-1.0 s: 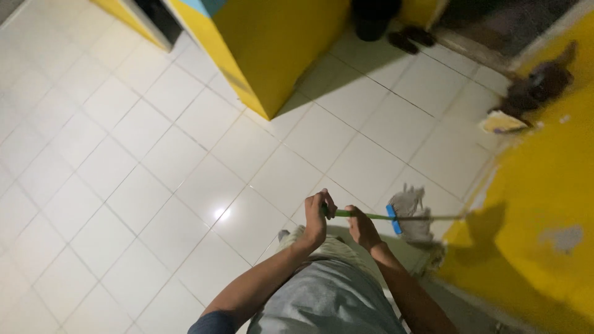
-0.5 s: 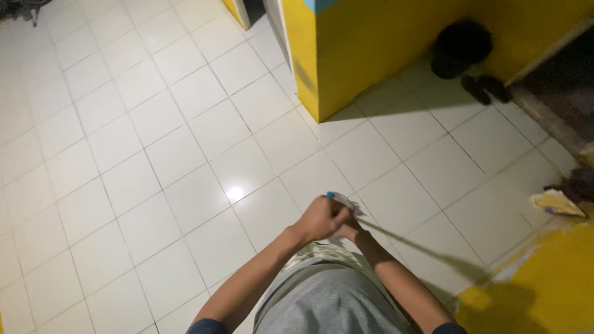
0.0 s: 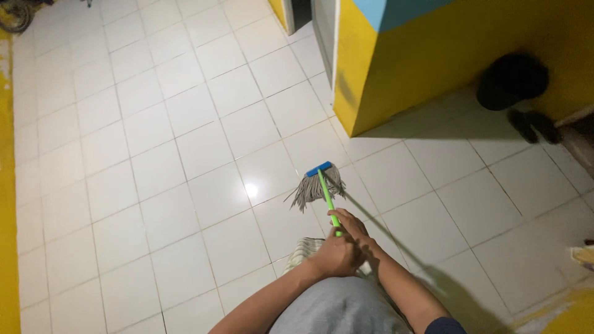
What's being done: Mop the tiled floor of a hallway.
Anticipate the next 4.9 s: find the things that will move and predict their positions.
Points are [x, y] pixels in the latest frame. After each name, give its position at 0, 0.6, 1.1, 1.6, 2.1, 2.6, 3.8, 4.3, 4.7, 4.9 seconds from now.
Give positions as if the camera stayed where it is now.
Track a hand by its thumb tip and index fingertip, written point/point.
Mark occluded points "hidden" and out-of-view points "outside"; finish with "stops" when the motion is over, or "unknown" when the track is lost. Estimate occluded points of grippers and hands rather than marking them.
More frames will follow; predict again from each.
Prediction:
string mop with green handle: [325, 188] [316, 158] [324, 137] [315, 132] [285, 120] [259, 98] [221, 25] [201, 10] [189, 2] outside
left hand: [361, 263]/[354, 258] [350, 202]/[347, 208] [370, 179]/[369, 175] [359, 180]/[360, 176] [325, 152]/[323, 154] [292, 132]/[292, 133] [247, 47]/[252, 44] [216, 29]/[220, 27] [199, 17]/[200, 19] [198, 13]/[200, 15]
right hand: [333, 219]/[328, 214] [331, 197]/[322, 189] [348, 174]/[338, 167] [338, 177]/[329, 168] [308, 159]/[301, 151] [286, 139]/[276, 133] [249, 69]/[242, 64] [227, 49]/[218, 44] [215, 46]/[207, 39] [214, 42]/[205, 35]

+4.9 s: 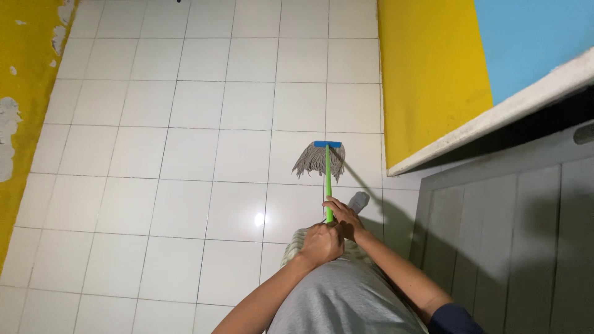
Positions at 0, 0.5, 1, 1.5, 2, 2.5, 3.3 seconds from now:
string mop with green handle: [328, 171] [333, 130] [341, 96] [348, 75] stops
left hand: [338, 235]/[338, 234] [350, 188]/[347, 188] [367, 136]/[354, 150] [319, 80]/[303, 54] [314, 90]/[298, 68] [316, 90]/[300, 67] [323, 88]/[309, 68]
right hand: [332, 222]/[323, 204] [336, 181]/[330, 167] [352, 138]/[345, 128] [372, 90]/[381, 66] stops

